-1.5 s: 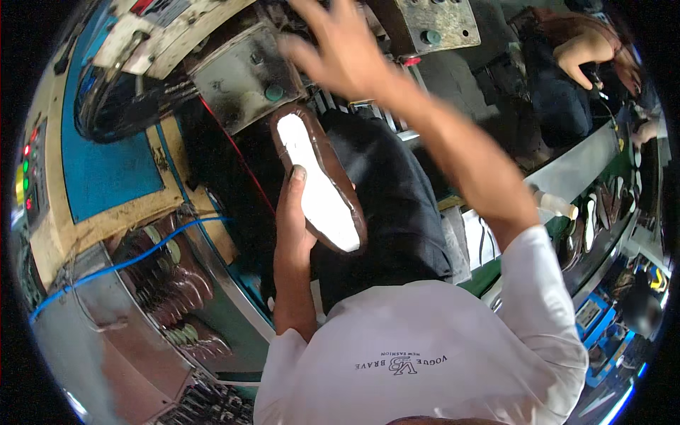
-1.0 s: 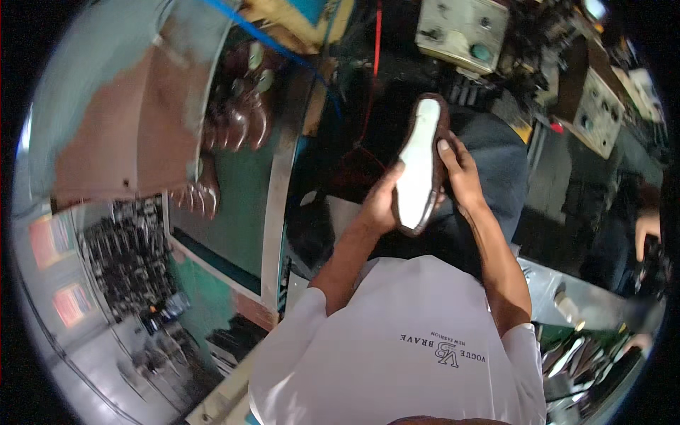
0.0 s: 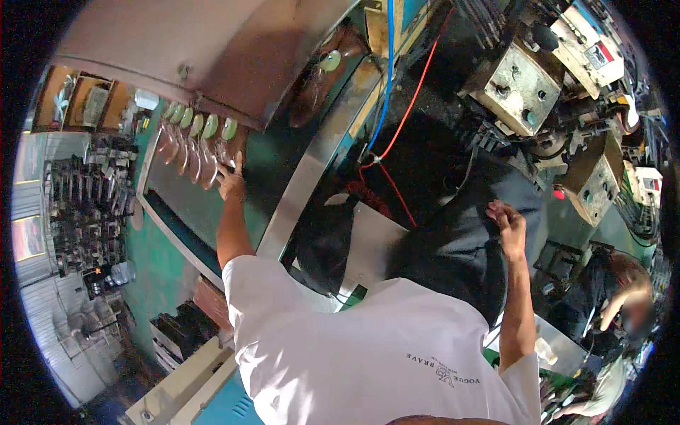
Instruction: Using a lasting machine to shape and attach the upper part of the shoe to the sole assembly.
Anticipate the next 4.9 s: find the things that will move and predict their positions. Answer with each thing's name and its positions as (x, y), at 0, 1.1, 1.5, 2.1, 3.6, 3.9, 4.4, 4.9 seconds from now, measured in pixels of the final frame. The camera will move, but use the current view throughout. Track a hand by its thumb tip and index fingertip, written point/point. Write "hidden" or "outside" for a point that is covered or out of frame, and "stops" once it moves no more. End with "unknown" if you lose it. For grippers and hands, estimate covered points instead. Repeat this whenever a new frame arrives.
brown shoe with white insole: hidden (427, 373) (461, 365) (524, 260) (527, 253) (529, 253) (530, 251) (530, 240)
left hand: (233, 180)/(238, 151) (515, 261)/(516, 263) (518, 291)/(526, 289) (548, 238)/(555, 224) (536, 236)/(554, 224) (526, 271)/(558, 240) (530, 270)/(555, 235) (545, 209)/(546, 202)
right hand: (498, 209)/(494, 203) (410, 378)/(413, 389) (463, 365)/(459, 369) (530, 278)/(519, 266) (497, 275)/(521, 261) (505, 256)/(546, 258) (504, 260)/(545, 255) (500, 275)/(520, 254)

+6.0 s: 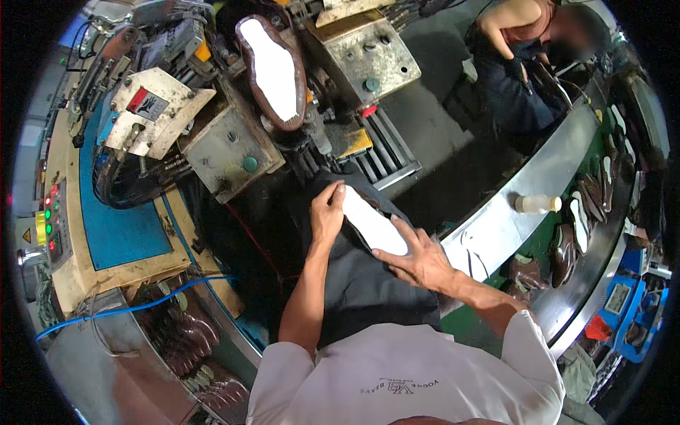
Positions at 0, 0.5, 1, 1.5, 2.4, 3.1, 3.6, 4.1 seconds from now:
brown shoe with white insole: (374, 221) (374, 218) (373, 212) (394, 123) (279, 46) (262, 54) (263, 51) (236, 10)
brown shoe with white insole: (273, 72) (273, 72) (273, 72) (276, 66) (281, 273) (293, 266) (319, 240) (327, 220)
left hand: (342, 187)/(341, 183) (347, 181)/(351, 177) (349, 174)/(355, 172) (256, 50)/(278, 55) (260, 277)/(287, 262) (281, 273)/(290, 255) (304, 244)/(310, 225) (314, 229)/(313, 209)
right hand: (397, 269)/(374, 255) (397, 264)/(376, 251) (397, 261)/(374, 245) (402, 193)/(394, 158) (294, 99)/(272, 71) (279, 101)/(255, 79) (277, 99)/(255, 79) (236, 36)/(227, 29)

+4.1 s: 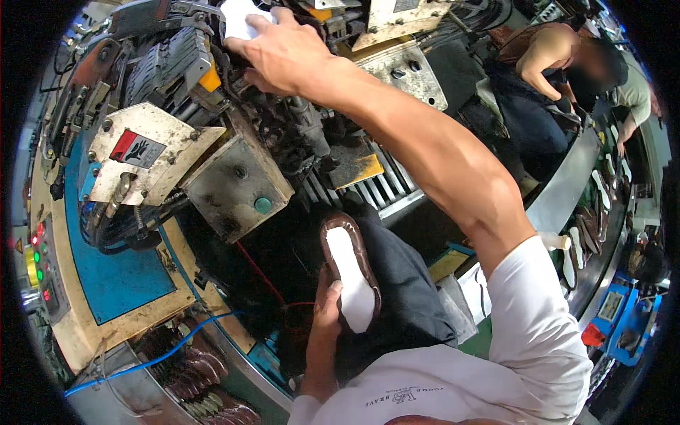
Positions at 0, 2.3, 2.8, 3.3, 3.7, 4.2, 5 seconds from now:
brown shoe with white insole: (246, 21) hidden hidden hidden hidden hidden (287, 103)
brown shoe with white insole: (351, 273) (246, 398) (261, 391) (248, 392) (240, 379) (240, 385) (247, 385)
left hand: (339, 284)/(332, 258) (273, 396)/(244, 398) (267, 402)/(265, 400) (252, 395)/(237, 395) (246, 385)/(236, 385) (251, 391)/(234, 394) (255, 394)/(243, 394)
right hand: (247, 58)/(234, 47) (334, 300)/(329, 294) (341, 294)/(336, 288) (343, 295)/(338, 288) (347, 297)/(343, 289) (344, 293)/(339, 286) (336, 298)/(329, 292)

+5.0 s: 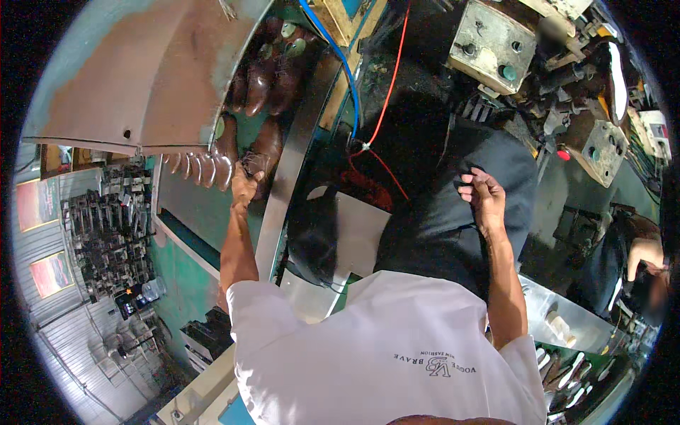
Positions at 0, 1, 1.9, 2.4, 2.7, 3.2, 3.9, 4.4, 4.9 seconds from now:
brown shoe with white insole: (615, 83) (618, 97) (509, 207) (513, 209) (513, 206) (508, 206) (506, 205) (506, 205) (516, 209)
brown shoe with white insole: (262, 156) hidden (288, 155) stops
metal lasting pliers: hidden (537, 305) (551, 239) (546, 232) (546, 230) (570, 218) (553, 226) (558, 212) (555, 242)
left hand: (260, 169)/(247, 159) (611, 81)/(604, 71) (502, 206)/(492, 180) (496, 223)/(501, 185) (506, 200)/(500, 182) (494, 212)/(495, 182) (486, 225)/(499, 185) (482, 226)/(498, 185) (517, 202)/(516, 168)
right hand: (478, 177)/(471, 169) (512, 295)/(529, 298) (517, 246)/(515, 252) (514, 233)/(517, 241) (513, 232)/(515, 239) (523, 219)/(526, 223) (512, 222)/(516, 230) (523, 204)/(520, 213) (525, 251)/(524, 257)

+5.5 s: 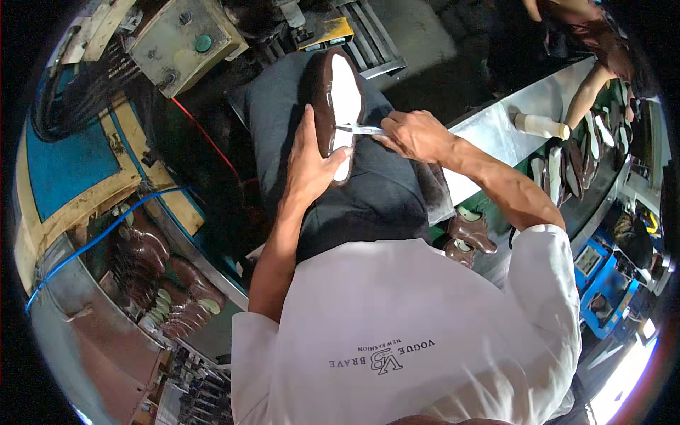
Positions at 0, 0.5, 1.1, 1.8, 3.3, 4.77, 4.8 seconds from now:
brown shoe with white insole: (339, 115) (334, 119) (335, 121) (333, 122) (226, 179) (181, 296) (179, 292)
metal lasting pliers: (364, 130) (362, 110) (351, 125) (359, 107) (464, 175) stops
left hand: (342, 152)/(304, 107) (337, 136)/(300, 107) (345, 156)/(304, 109) (345, 155)/(305, 106) (257, 216)/(238, 160) (213, 305)/(198, 293) (212, 302)/(197, 290)
right hand: (378, 140)/(393, 133) (380, 128)/(380, 109) (383, 126)/(382, 114) (379, 117)/(382, 102) (288, 150)/(281, 106) (309, 121)/(308, 121) (312, 119)/(310, 120)

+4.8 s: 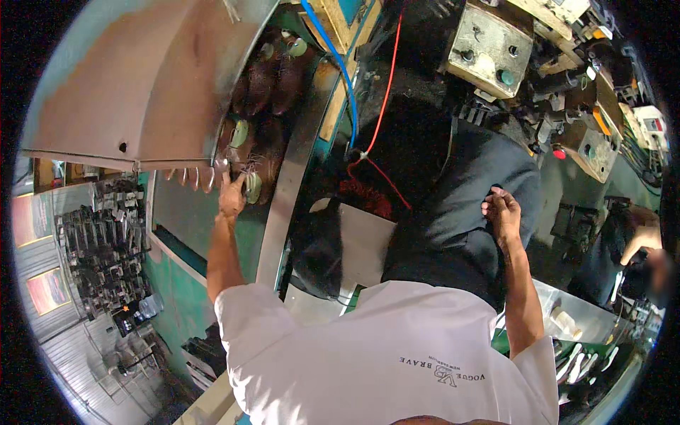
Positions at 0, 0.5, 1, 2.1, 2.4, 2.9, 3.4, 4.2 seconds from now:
brown shoe with white insole: (487, 355) (487, 355) (487, 355) (487, 355) (476, 377) (506, 378) (551, 324) (528, 222)
left hand: (239, 191)/(242, 169) (266, 187)/(250, 178) (268, 187)/(244, 178) (488, 212)/(499, 205) (490, 211)/(498, 208) (491, 206)/(498, 204) (562, 291)/(583, 276) (532, 179)/(533, 173)
right hand: (497, 191)/(491, 189) (497, 194)/(491, 191) (489, 186)/(487, 184) (399, 358)/(408, 366) (393, 358)/(418, 366) (447, 353)/(453, 368) (527, 316)/(530, 314) (500, 267)/(514, 235)

